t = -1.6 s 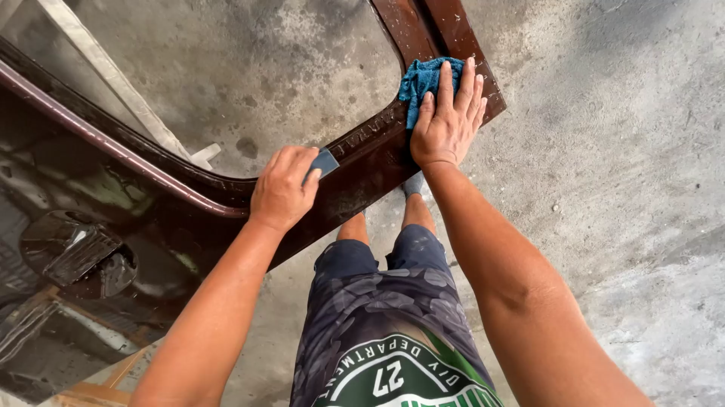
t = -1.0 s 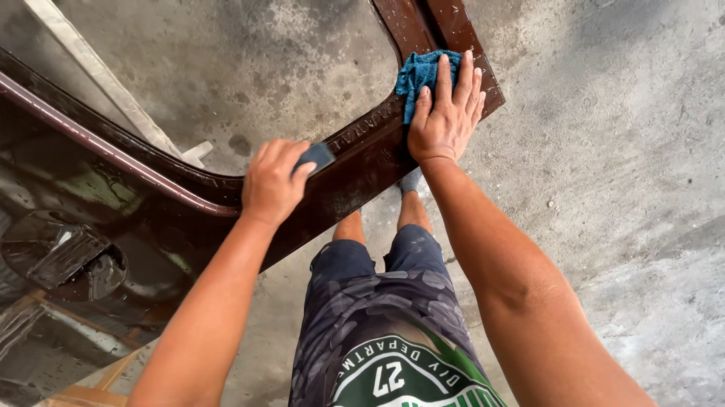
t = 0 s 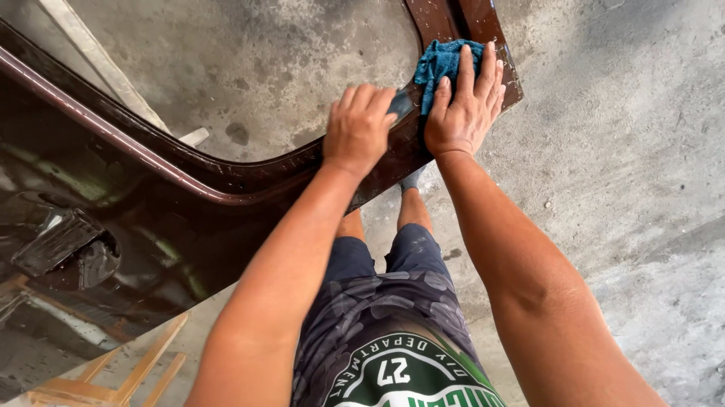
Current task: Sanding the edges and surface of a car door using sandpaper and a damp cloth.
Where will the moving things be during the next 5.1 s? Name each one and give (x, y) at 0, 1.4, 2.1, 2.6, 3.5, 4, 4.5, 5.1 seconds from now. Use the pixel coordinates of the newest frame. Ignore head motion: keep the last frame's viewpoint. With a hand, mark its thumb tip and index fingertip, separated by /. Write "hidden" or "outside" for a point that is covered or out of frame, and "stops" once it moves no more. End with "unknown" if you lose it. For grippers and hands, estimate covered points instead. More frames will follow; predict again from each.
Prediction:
grey-blue sandpaper block: (398, 105) (338, 129) (304, 141) (296, 147) (315, 156) (329, 152) (359, 133) (359, 132)
left hand: (394, 117)/(392, 91) (339, 135)/(341, 116) (299, 148)/(300, 126) (293, 152)/(292, 130) (315, 164)/(312, 142) (331, 156)/(329, 128) (353, 142)/(350, 116) (354, 144)/(350, 118)
right hand: (443, 80)/(467, 45) (441, 82)/(465, 47) (441, 81)/(466, 47) (442, 81)/(465, 46) (441, 85)/(468, 48) (444, 82)/(479, 48) (426, 95)/(443, 57) (421, 97)/(442, 57)

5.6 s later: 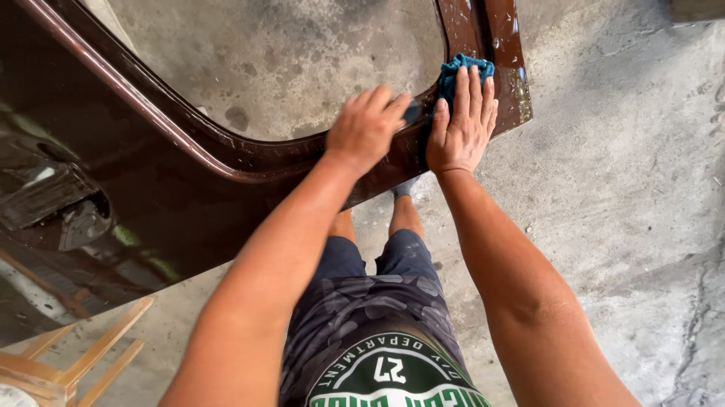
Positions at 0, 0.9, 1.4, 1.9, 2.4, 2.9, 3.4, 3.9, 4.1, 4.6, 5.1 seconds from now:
grey-blue sandpaper block: (409, 112) (294, 140) (327, 131) (331, 124) (230, 145) (287, 159) (287, 159) (356, 134) (286, 158) (364, 132) (330, 146)
blue cloth: (463, 81) (461, 85) (460, 86) (461, 84) (274, 150) (420, 117) (437, 95) stops
left hand: (402, 122)/(408, 95) (293, 151)/(286, 122) (318, 138)/(324, 117) (325, 134)/(329, 109) (235, 145)/(219, 124) (286, 170)/(284, 144) (287, 166)/(290, 140) (349, 144)/(352, 117) (287, 168)/(290, 142) (355, 137)/(358, 113) (326, 155)/(324, 130)
right hand: (439, 104)/(463, 69) (436, 104)/(463, 69) (435, 105)/(463, 72) (436, 106)/(461, 73) (261, 212)/(263, 160) (408, 143)/(424, 109) (410, 111)/(444, 81) stops

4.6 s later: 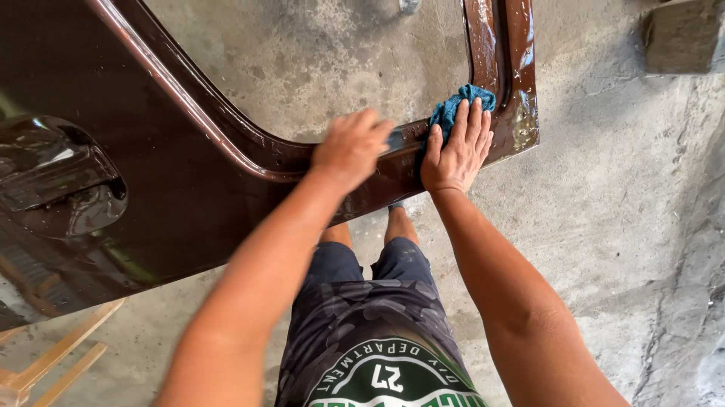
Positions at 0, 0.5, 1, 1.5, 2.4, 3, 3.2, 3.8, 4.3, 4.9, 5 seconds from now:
grey-blue sandpaper block: (393, 140) (362, 150) (283, 129) (360, 144) (451, 119) (372, 135) (295, 145) (230, 159) (247, 150) (274, 116) (283, 116)
blue cloth: (459, 111) (460, 112) (327, 154) (462, 109) (487, 91) (463, 105) (393, 139) (273, 215) (279, 217) (272, 196) (277, 194)
left hand: (385, 144)/(389, 121) (357, 159)/(359, 134) (288, 133)/(277, 112) (359, 149)/(358, 126) (442, 128)/(443, 105) (368, 142)/(365, 120) (298, 154)/(289, 135) (219, 145)/(201, 152) (240, 148)/(240, 155) (281, 191)/(241, 186) (297, 198)/(252, 190)
right hand: (436, 127)/(466, 100) (436, 129)/(468, 101) (319, 186)/(330, 144) (447, 139)/(464, 105) (473, 112)/(496, 85) (437, 132)/(465, 104) (377, 158)/(402, 126) (264, 227)/(245, 209) (258, 162)/(268, 160) (274, 111)/(281, 98) (284, 114)/(289, 101)

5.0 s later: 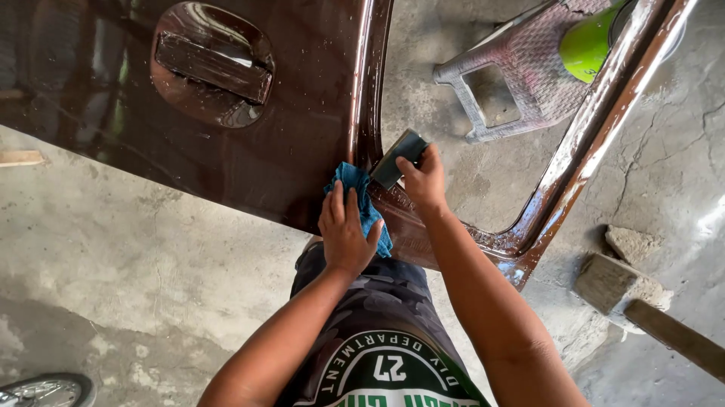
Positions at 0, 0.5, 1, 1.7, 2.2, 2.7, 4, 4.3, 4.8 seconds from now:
grey-blue sandpaper block: (399, 158) (387, 164) (371, 112) (377, 56) (372, 105) (379, 48) (378, 28) (367, 156) (373, 81)
blue cloth: (359, 203) (359, 86) (332, 129) (332, 13) (331, 6) (334, 30) (331, 43) stops
left hand: (378, 218)/(350, 189) (362, 110)/(366, 65) (341, 167)/(326, 119) (345, 39)/outside (345, 41)/outside (349, 74)/(343, 20) (345, 85)/(342, 37) stops
right hand: (401, 158)/(411, 153) (388, 169)/(398, 153) (375, 117)/(385, 103) (378, 58)/(397, 40) (372, 111)/(385, 100) (379, 50)/(391, 40) (380, 38)/(389, 22) (374, 162)/(378, 150) (374, 89)/(380, 76)

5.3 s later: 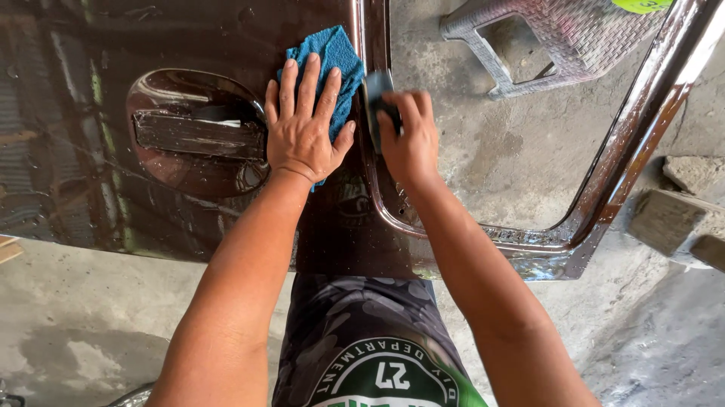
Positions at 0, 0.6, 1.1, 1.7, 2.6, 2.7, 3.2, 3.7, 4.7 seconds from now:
grey-blue sandpaper block: (381, 107) (384, 144) (408, 199) (427, 207) (432, 216) (423, 222) (388, 175) (387, 156) (389, 146)
blue cloth: (325, 75) (326, 75) (346, 50) (389, 196) (355, 151) (335, 156) (327, 182) (324, 178) (332, 186)
left hand: (351, 124)/(336, 70) (351, 122)/(336, 69) (375, 91)/(359, 32) (397, 233)/(399, 194) (371, 192)/(365, 151) (352, 188)/(339, 150) (348, 212)/(330, 174) (352, 211)/(332, 173) (364, 210)/(336, 178)
right hand: (383, 114)/(387, 98) (388, 150)/(392, 140) (413, 206)/(417, 191) (424, 219)/(434, 199) (434, 232)/(437, 209) (425, 236)/(430, 212) (389, 189)/(394, 167) (382, 169)/(393, 148) (381, 162)/(391, 141)

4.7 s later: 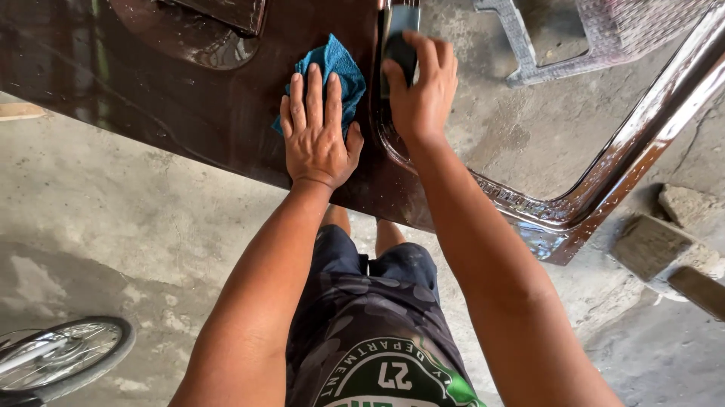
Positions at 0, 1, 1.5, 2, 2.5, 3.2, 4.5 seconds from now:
grey-blue sandpaper block: (400, 47) (406, 98) (423, 123) (399, 82) (405, 24) (382, 104) (401, 129)
right hand: (387, 68)/(403, 39) (398, 115)/(413, 89) (414, 137)/(430, 113) (391, 101)/(405, 74) (394, 38)/(413, 4) (392, 128)/(389, 100) (413, 147)/(399, 123)

